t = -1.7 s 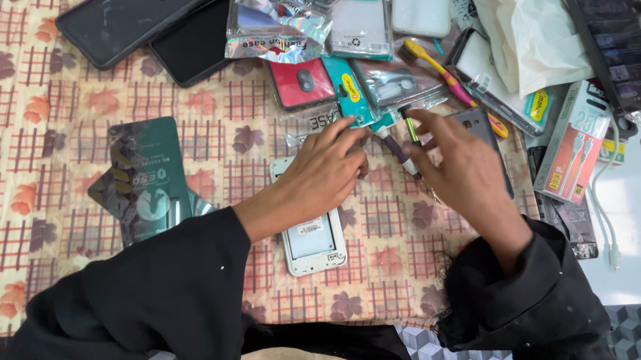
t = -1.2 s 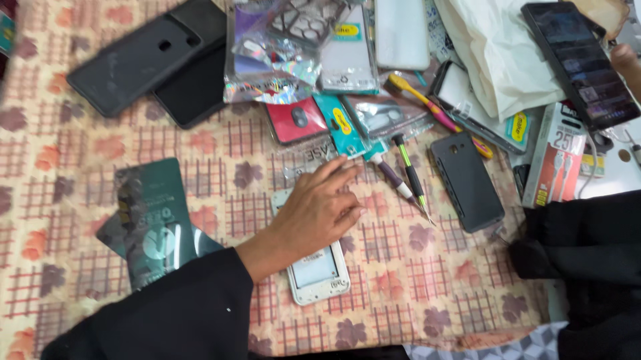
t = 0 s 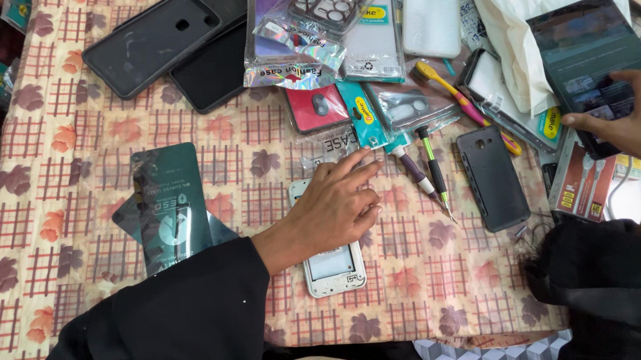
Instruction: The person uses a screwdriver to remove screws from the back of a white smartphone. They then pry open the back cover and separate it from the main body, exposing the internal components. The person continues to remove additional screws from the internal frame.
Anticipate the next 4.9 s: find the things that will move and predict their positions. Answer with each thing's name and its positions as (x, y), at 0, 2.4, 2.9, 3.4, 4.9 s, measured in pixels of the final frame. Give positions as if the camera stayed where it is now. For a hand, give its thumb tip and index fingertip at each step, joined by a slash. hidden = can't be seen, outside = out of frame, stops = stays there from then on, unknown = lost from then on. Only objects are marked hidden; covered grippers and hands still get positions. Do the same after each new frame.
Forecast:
black smartphone with lit screen: (593, 72) hidden hidden hidden (628, 41)

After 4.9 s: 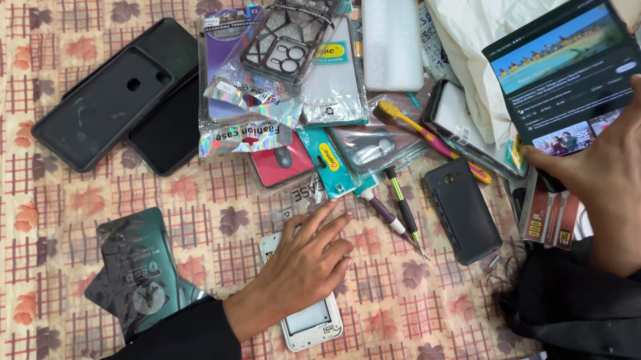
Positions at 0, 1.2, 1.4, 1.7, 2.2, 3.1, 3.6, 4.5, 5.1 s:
purple screwdriver with white cap: (389, 218) (389, 218) (382, 219) (379, 211) (458, 226) (424, 242) (426, 244) (438, 252) (417, 327)
black smartphone with lit screen: (569, 85) (546, 143) stops
white smartphone with exposed back: (301, 291) (301, 291) (301, 291) (301, 291) (301, 291) (301, 291) (301, 291) (313, 306) (313, 289)
left hand: (348, 263)/(344, 247) (347, 261)/(347, 251) (345, 263)/(344, 251) (299, 277)/(299, 261) (261, 276)/(262, 267) (225, 263)/(238, 256) (229, 255)/(239, 237) (297, 332)/(296, 279) (315, 344)/(313, 272)
right hand: (531, 148)/(634, 89) (379, 260)/(370, 244) (378, 247)/(374, 228) (388, 241)/(379, 226) (451, 237)/(508, 231) (404, 258)/(436, 249) (407, 256)/(437, 250) (429, 266)/(416, 246) (449, 336)/(398, 325)

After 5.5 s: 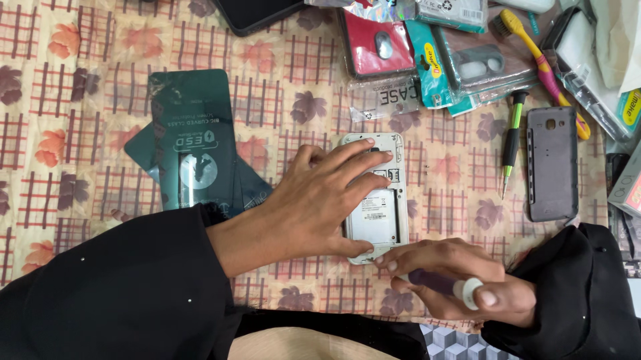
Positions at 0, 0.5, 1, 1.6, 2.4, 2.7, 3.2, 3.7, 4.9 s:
purple screwdriver with white cap: (433, 281) (433, 286) (419, 277) (424, 309) (411, 302) (402, 308) (389, 305) (406, 285) (413, 279)
left hand: (363, 256)/(380, 184) (363, 258)/(379, 186) (360, 260)/(381, 188) (366, 257)/(382, 186) (368, 266)/(357, 261) (364, 272)/(356, 265) (354, 278)/(373, 244) (360, 278)/(368, 247) (363, 278)/(365, 259)
right hand: (489, 297)/(409, 271) (477, 301)/(403, 279) (435, 301)/(435, 283) (405, 306)/(409, 286) (397, 298)/(403, 286) (393, 304)/(398, 284) (383, 294)/(395, 292) (400, 301)/(420, 302) (403, 287)/(426, 292)

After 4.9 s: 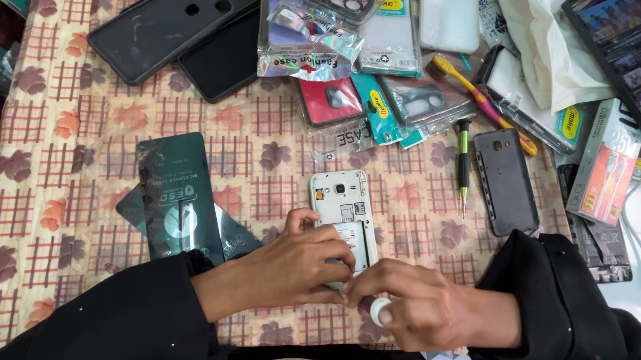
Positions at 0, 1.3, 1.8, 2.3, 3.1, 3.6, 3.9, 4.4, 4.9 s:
purple screwdriver with white cap: (369, 304) (372, 329) (375, 314) (373, 323) (346, 307) (349, 308) (348, 309) (350, 313) (378, 286)
black smartphone with lit screen: (611, 50) (611, 50) (611, 50) (611, 50) (639, 43) (635, 40) (635, 40) (629, 42) hidden
left hand: (338, 308)/(339, 289) (340, 306)/(336, 294) (340, 310)/(340, 292) (338, 314)/(341, 295) (338, 304)/(337, 299) (337, 308)/(337, 300) (339, 308)/(338, 302) (338, 309)/(337, 301) (349, 295)/(346, 284)
right hand: (364, 312)/(377, 315) (374, 339)/(369, 324) (383, 335)/(398, 320) (384, 336)/(355, 320) (565, 81)/(596, 58) (559, 74)/(589, 51) (557, 70)/(589, 46) (555, 72)/(593, 44) (447, 249)/(429, 212)

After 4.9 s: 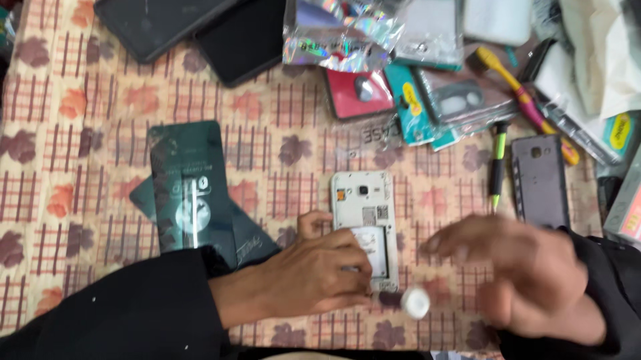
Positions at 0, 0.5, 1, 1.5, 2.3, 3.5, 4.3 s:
purple screwdriver with white cap: (393, 299) (398, 298) (404, 313) (405, 320) (408, 316) (424, 329) (416, 343)
left hand: (362, 307)/(359, 294) (368, 299)/(366, 288) (363, 324)/(367, 292) (361, 315)/(371, 283) (349, 313)/(371, 290) (353, 308)/(367, 289) (344, 288)/(341, 297)
right hand: (487, 290)/(465, 242) (418, 306)/(418, 315) (383, 322)/(382, 304) (418, 345)/(425, 330) (408, 338)/(419, 328) outside/(402, 328) outside/(396, 326)

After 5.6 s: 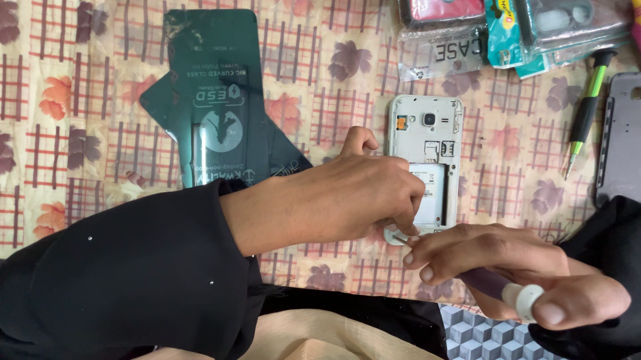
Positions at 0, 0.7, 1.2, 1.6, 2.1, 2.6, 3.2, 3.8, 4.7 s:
purple screwdriver with white cap: (483, 280) (452, 289) (450, 280) (442, 283) (439, 294) (436, 286) (428, 298) (449, 274) (446, 293)
left hand: (382, 240)/(412, 249) (387, 234)/(411, 246) (388, 226)/(408, 241) (393, 221)/(401, 234) (391, 227)/(413, 243) (394, 229)/(407, 244) (394, 225)/(394, 237) (393, 227)/(413, 239) (393, 228)/(389, 239)
right hand: (533, 300)/(440, 281) (478, 323)/(474, 295) (478, 313)/(466, 288) (458, 315)/(431, 276) (440, 321)/(441, 288) (457, 326)/(443, 294) (426, 318)/(445, 318) (477, 313)/(474, 293) (467, 333)/(445, 272)

